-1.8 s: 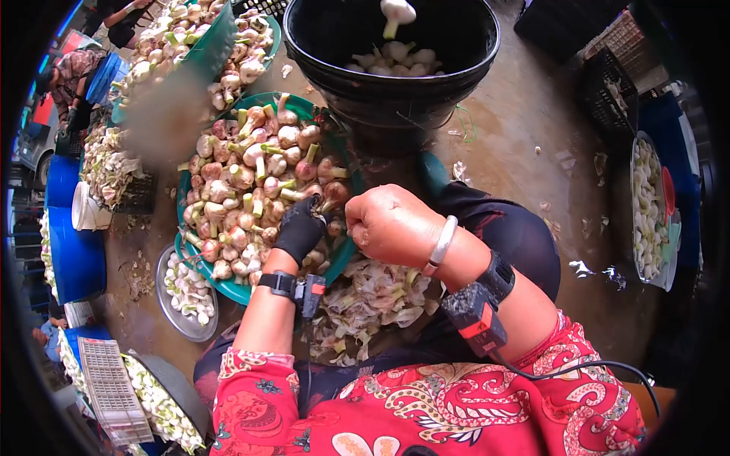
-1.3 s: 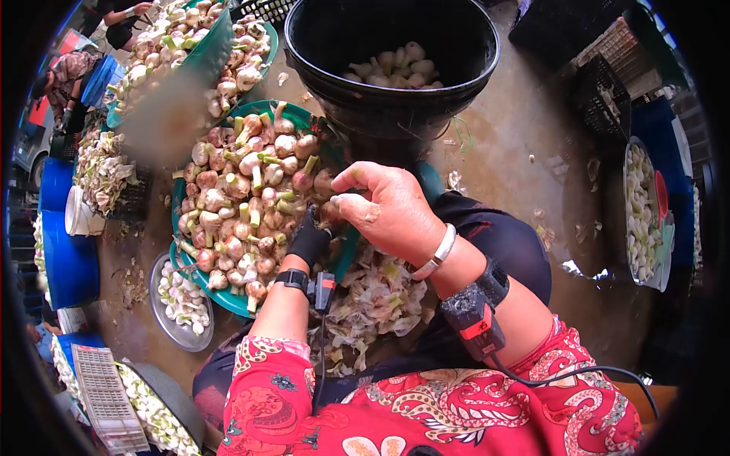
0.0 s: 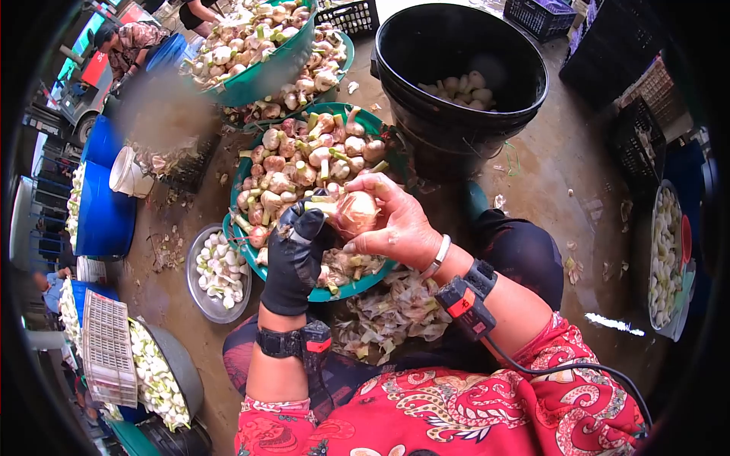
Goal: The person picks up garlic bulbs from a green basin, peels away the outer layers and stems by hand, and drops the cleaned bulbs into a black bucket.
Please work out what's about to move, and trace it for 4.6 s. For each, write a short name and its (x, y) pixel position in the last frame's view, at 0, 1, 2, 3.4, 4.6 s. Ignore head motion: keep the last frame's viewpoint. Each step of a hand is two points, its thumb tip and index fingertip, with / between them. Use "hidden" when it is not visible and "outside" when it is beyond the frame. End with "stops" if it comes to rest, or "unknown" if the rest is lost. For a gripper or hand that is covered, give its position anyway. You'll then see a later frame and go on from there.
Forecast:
large garlic bulb: (355, 213) (364, 216) (362, 238) (293, 219) (349, 208)
left hand: (323, 219)/(328, 207) (330, 236)/(329, 210) (330, 242)/(335, 224) (269, 223)/(290, 210) (339, 243)/(347, 225)
right hand: (351, 248)/(347, 187) (376, 181)/(349, 202) (361, 199)/(353, 206) (407, 244)/(407, 240) (414, 176)/(411, 179)

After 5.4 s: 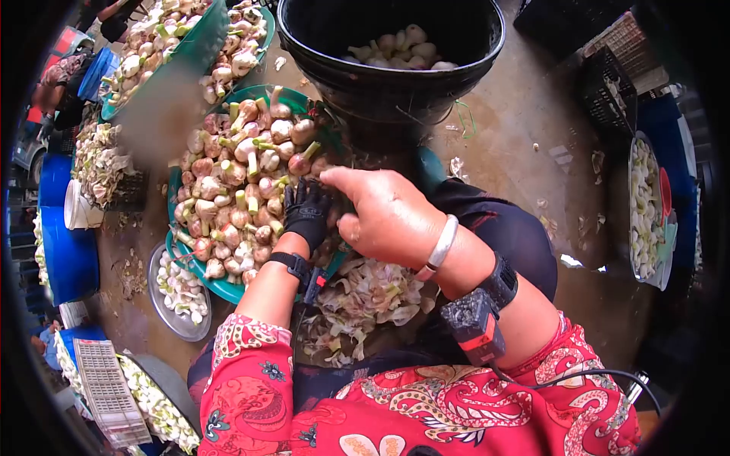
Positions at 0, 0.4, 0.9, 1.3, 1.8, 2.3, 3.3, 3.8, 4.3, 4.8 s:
purple-streaked garlic bulb: hidden (312, 225) (266, 238) (264, 234) (273, 246) (284, 240) (275, 239) (259, 253) (218, 231) hidden
left hand: (327, 212)/(328, 193) (297, 227)/(296, 218) (219, 253)/(236, 228) (237, 255)/(238, 238) (246, 259)/(249, 239) (257, 253)/(256, 230) (242, 265)/(232, 233) (211, 256)/(225, 242) (194, 248)/(206, 226) (272, 193)/(273, 172)
right hand: (350, 213)/(337, 184) (327, 215)/(323, 174) (259, 276)/(253, 206) (254, 246)/(247, 222) (263, 238)/(257, 219) (276, 198)/(261, 227) (275, 255)/(275, 184) (283, 186)/(267, 178) (398, 151)/(393, 148) (358, 213)/(359, 195)

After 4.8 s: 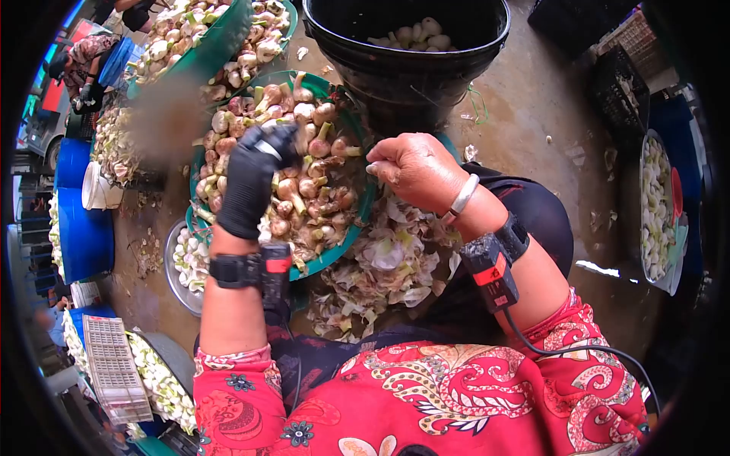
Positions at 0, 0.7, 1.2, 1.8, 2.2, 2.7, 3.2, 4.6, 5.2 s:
garlic bulb with green stem: hidden (320, 185) (293, 195) (297, 194) (297, 197) (304, 237) (300, 220) (296, 210) (263, 202)
left hand: (296, 154)/(298, 136) (302, 198)/(311, 185) (261, 197)/(276, 184) (272, 198)/(280, 189) (278, 211)/(285, 194) (276, 227)/(277, 208) (273, 218)/(270, 202) (271, 207)/(265, 179) (240, 210)/(243, 190)
right hand: (374, 174)/(375, 160) (337, 201)/(318, 145) (284, 201)/(282, 181) (294, 174)/(288, 177) (292, 180)/(290, 183) (289, 211)/(283, 241) (286, 193)/(289, 194) (291, 204)/(286, 188) (351, 259)/(342, 254)

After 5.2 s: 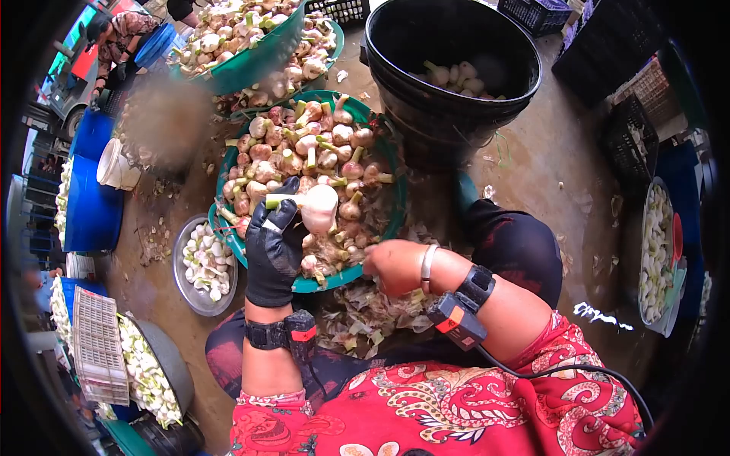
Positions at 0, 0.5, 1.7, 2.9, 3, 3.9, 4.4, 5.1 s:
garlic bulb with green stem: (317, 207) (362, 212) (360, 191) (346, 222) (306, 209) hidden hidden hidden
small garlic bulb: hidden hidden hidden hidden hidden hidden (372, 204) (347, 235)
left hand: (294, 211)/(299, 193) (339, 214)/(336, 184) (325, 200)/(330, 176) (319, 225)/(323, 207) (275, 207)/(295, 198) (373, 239)/(373, 228) (354, 208)/(359, 198) (326, 226)/(330, 209)
right hand: (382, 275)/(373, 269) (356, 228)/(352, 195) (353, 221)/(353, 179) (358, 178)/(345, 182) (394, 152)/(365, 146) (418, 180)/(415, 164) (366, 227)/(365, 183) (341, 211)/(345, 234)

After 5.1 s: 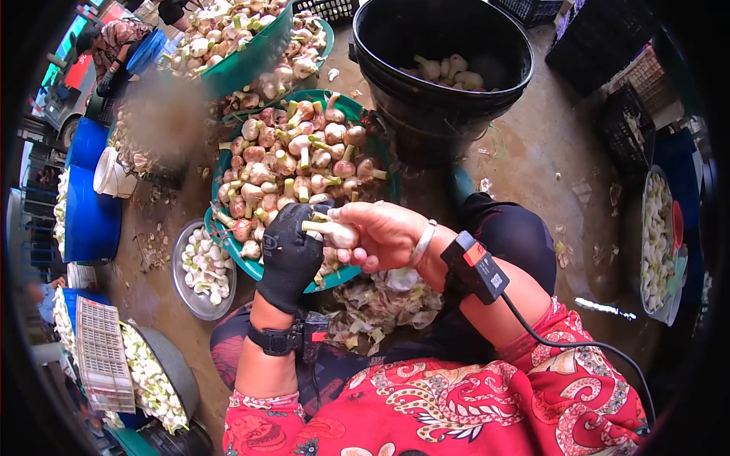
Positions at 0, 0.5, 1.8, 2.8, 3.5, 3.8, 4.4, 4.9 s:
small garlic bulb: (340, 235) (356, 212) hidden hidden hidden hidden hidden hidden
reddish garlic bulb: hidden hidden hidden hidden (360, 200) (337, 200) (326, 206) (329, 204)
left hand: (318, 226)/(322, 209) (322, 223)/(323, 188) (315, 260)/(316, 243) (332, 245)/(324, 228) (346, 199)/(349, 194) (309, 202)/(318, 193) (297, 211)/(307, 206) (299, 220)/(307, 207)
right hand: (333, 211)/(336, 233) (351, 191)/(349, 200) (395, 183)/(394, 183) (392, 190)/(396, 189) (383, 210)/(381, 168) (327, 227)/(326, 183) (332, 182)/(322, 186) (335, 180)/(321, 187)

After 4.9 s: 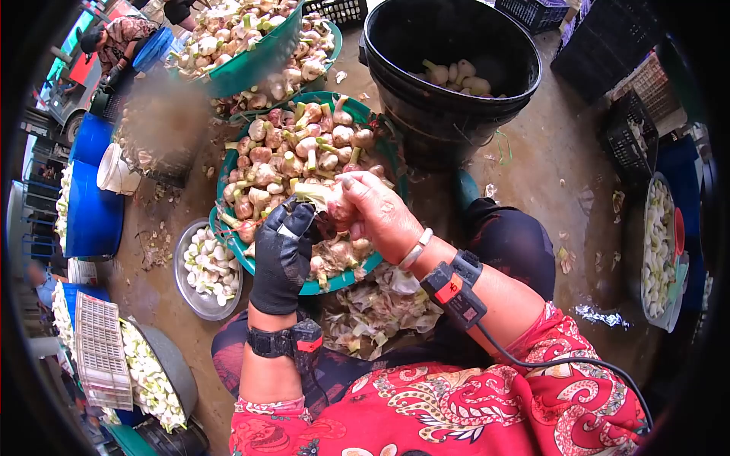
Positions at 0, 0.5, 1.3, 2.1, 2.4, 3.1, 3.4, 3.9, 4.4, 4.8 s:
reddish garlic bulb: (340, 206) (344, 218) (339, 209) (334, 225) (336, 215) (362, 185) (335, 211) (329, 219) (332, 229) (329, 242)
left hand: (309, 222)/(318, 209) (311, 228)/(317, 216) (299, 216)/(307, 209) (315, 218)/(320, 215) (311, 218)/(313, 200) (356, 256)/(348, 222) (349, 227)/(331, 189) (343, 234)/(337, 198) (340, 242)/(342, 210) (352, 243)/(339, 193)
right hand: (347, 183)/(332, 189) (348, 186)/(335, 205) (345, 213)/(331, 193) (337, 223)/(341, 219) (350, 198)/(353, 194) (395, 172)/(393, 166) (367, 205)/(363, 203) (356, 227)/(363, 228) (348, 227)/(340, 242) (386, 180)/(392, 197)

